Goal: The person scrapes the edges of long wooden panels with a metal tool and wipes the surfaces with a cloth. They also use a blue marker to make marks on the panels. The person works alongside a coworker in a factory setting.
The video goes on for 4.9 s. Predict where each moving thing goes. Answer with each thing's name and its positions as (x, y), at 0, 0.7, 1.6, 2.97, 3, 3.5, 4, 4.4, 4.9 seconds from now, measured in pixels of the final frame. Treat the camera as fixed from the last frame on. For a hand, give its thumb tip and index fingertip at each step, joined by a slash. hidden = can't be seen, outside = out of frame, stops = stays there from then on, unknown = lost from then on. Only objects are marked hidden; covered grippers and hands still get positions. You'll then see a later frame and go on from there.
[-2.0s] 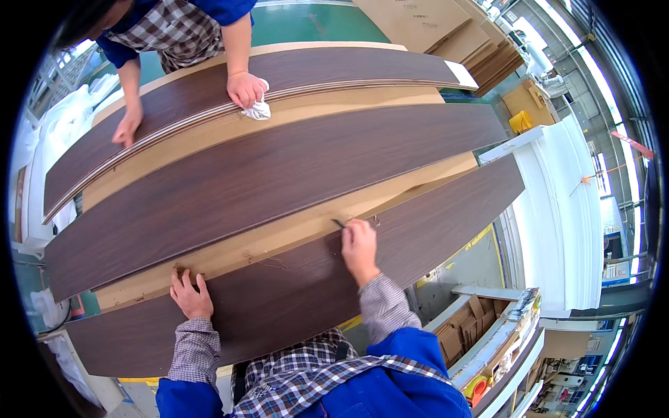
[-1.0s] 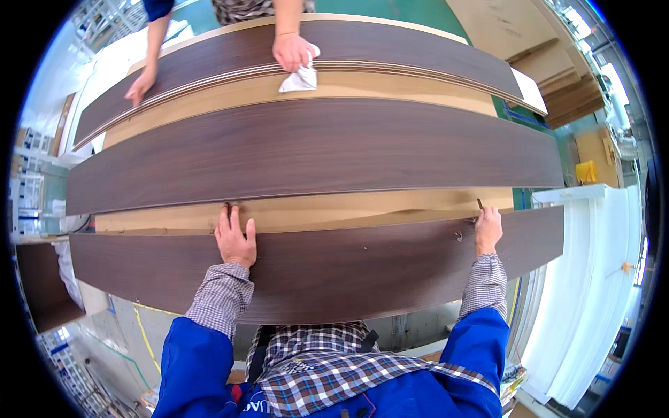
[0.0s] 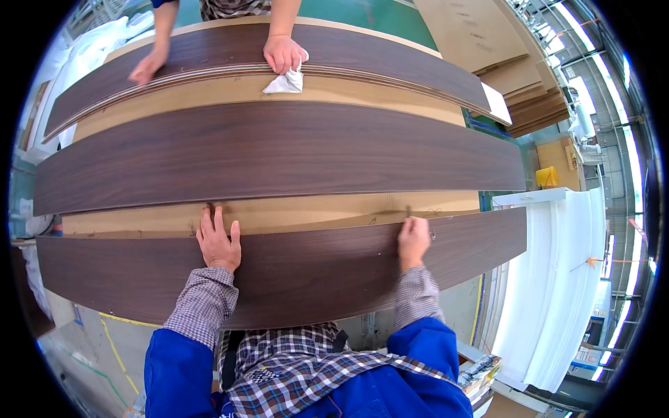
flat metal scraper blade: (408, 213) (411, 216) (474, 208) (465, 205) (472, 203) (488, 204) (527, 208) (500, 203) (477, 211)
left hand: (233, 224)/(216, 208) (217, 221)/(204, 207) (357, 218)/(336, 204) (350, 217)/(332, 206) (353, 219)/(336, 208) (426, 213)/(416, 199) (416, 214)/(406, 201) (428, 216)/(417, 204) (429, 215)/(417, 203)
right hand: (408, 220)/(409, 222) (414, 219)/(415, 222) (476, 215)/(474, 210) (462, 213)/(463, 210) (471, 210)/(472, 208) (490, 210)/(490, 211) (527, 209)/(526, 209) (503, 208)/(501, 205) (478, 214)/(478, 215)

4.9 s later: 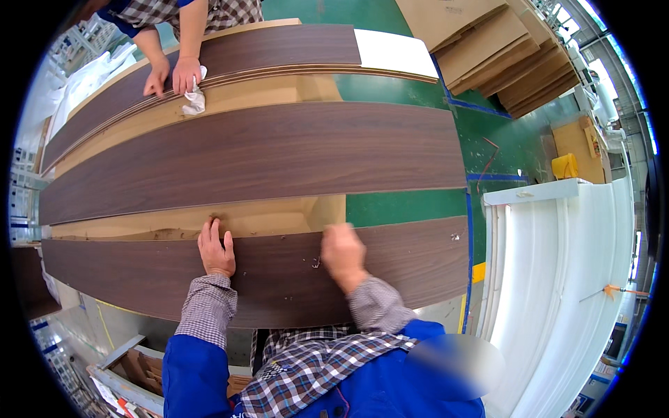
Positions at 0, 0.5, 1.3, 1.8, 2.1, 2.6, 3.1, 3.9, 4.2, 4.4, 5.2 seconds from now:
flat metal scraper blade: (327, 229) (299, 235) (412, 218) (450, 216) (469, 215) (331, 222) (394, 229) (326, 226) (181, 235) (141, 250) (269, 376)
left hand: (227, 234)/(216, 220) (223, 232)/(213, 219) (216, 234)/(207, 221) (218, 235)/(210, 223) (233, 229)/(224, 220) (243, 230)/(231, 224) (154, 239)/(140, 228) (137, 241)/(123, 237) (136, 240)/(124, 235) (135, 243)/(125, 236) (218, 329)/(227, 313)
right hand: (327, 234)/(328, 235) (302, 243)/(302, 239) (413, 224)/(414, 221) (453, 220)/(454, 218) (469, 218)/(470, 214) (329, 227)/(329, 221) (390, 236)/(394, 229) (323, 234)/(328, 226) (180, 242)/(181, 238) (146, 260)/(143, 251) (259, 373)/(266, 374)

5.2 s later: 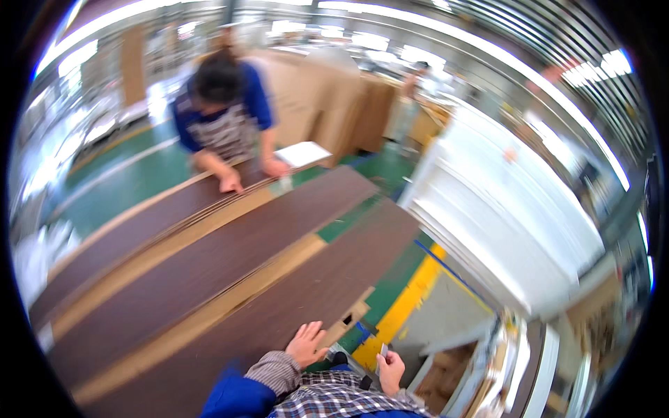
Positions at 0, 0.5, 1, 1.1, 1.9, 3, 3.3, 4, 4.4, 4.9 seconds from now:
flat metal scraper blade: (384, 352) (409, 368) (387, 375) (383, 376) (347, 384) hidden hidden hidden hidden hidden
left hand: (324, 349)/(320, 331) (292, 366)/(299, 356) (293, 363)/(301, 348) (307, 371)/(312, 354) (359, 389)/(339, 385) (239, 323)/(218, 318) (273, 308)/(251, 302) (344, 363)/(342, 356) (338, 354)/(337, 347) (323, 339)/(323, 341)
right hand: (377, 357)/(381, 355) (406, 369)/(406, 369) (453, 410)/(450, 408) (463, 417)/(458, 414) (442, 365)/(440, 363) (353, 341)/(351, 340) (360, 328)/(358, 327) (377, 316)/(377, 319) (370, 324)/(369, 325) (376, 314)/(375, 312)

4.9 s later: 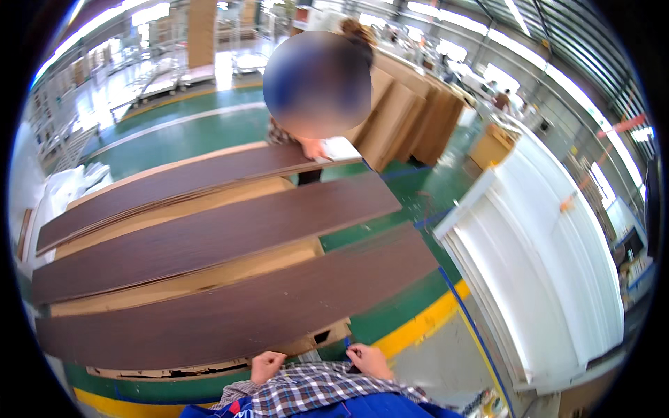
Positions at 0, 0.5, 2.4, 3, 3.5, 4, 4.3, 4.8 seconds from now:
flat metal scraper blade: hidden hidden (465, 273) (432, 345) (400, 338) (365, 366) (314, 410) (259, 416)
yellow air blow gun with orange hose: (566, 206) (566, 206) hidden (504, 192) (446, 207) (342, 222) (268, 270) (156, 314)
left hand: (281, 356)/(283, 357) (309, 305)/(303, 297) (466, 268)/(465, 271) (430, 347)/(433, 344) (399, 339)/(403, 336) (360, 370)/(365, 366) (309, 413)/(316, 409) outside
right hand: (347, 351)/(350, 348) (420, 326)/(414, 328) (549, 173)/(545, 170) (497, 171)/(495, 175) (438, 200)/(432, 199) (332, 211)/(315, 194) (271, 248)/(256, 245) (158, 285)/(155, 291)

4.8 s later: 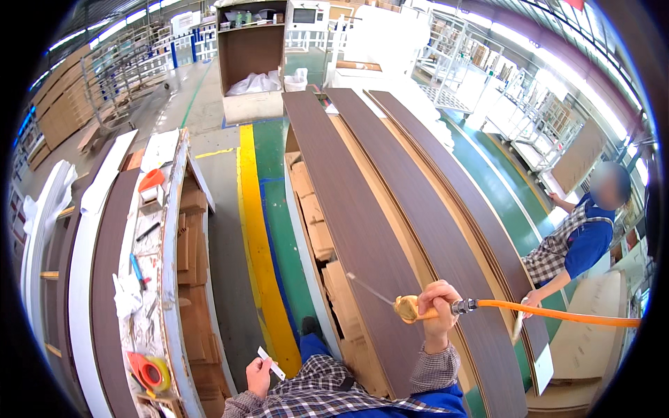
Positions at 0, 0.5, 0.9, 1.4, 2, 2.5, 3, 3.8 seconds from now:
flat metal scraper blade: (272, 364) (262, 273) (284, 214) (310, 168) (327, 146) stops
yellow air blow gun with orange hose: (411, 308) (362, 167) (342, 136) (378, 159) (403, 162) (345, 146) (314, 147) (344, 201)
left hand: (267, 358)/(269, 366) (259, 267)/(263, 273) (285, 207)/(288, 211) (313, 161)/(310, 166) (328, 145)/(325, 141) (291, 154)/(307, 148) (280, 119)/(294, 110) (307, 127)/(311, 123)
right hand: (435, 299)/(429, 298) (369, 145)/(365, 148) (350, 116)/(346, 116) (379, 107)/(376, 109) (378, 102)/(382, 93) (332, 89)/(332, 88) (317, 97)/(317, 98) (321, 69)/(347, 74)

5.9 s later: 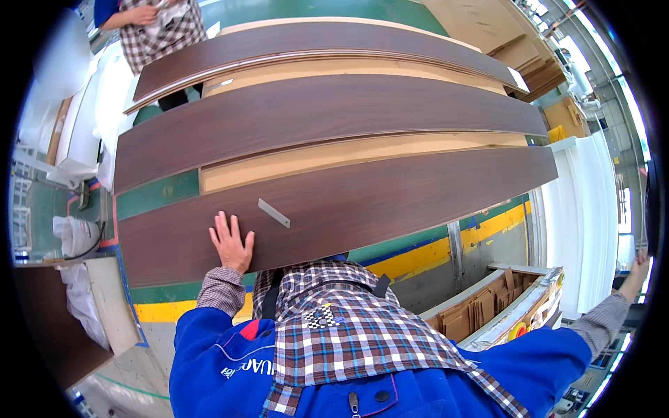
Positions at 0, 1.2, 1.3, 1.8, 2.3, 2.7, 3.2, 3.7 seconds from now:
flat metal scraper blade: (274, 213) (274, 213) (274, 213) (276, 210) (469, 300) (471, 355) hidden hidden
blue marker pen: hidden (473, 377) (473, 377) (464, 366) (483, 382) (504, 373) (544, 286) (568, 218)
left hand: (249, 234)/(232, 216) (256, 197)/(258, 185) (258, 203)/(261, 188) (250, 205)/(248, 195) (440, 295)/(440, 290) (458, 363)/(464, 355) (512, 283)/(513, 277) (523, 240)/(516, 237)

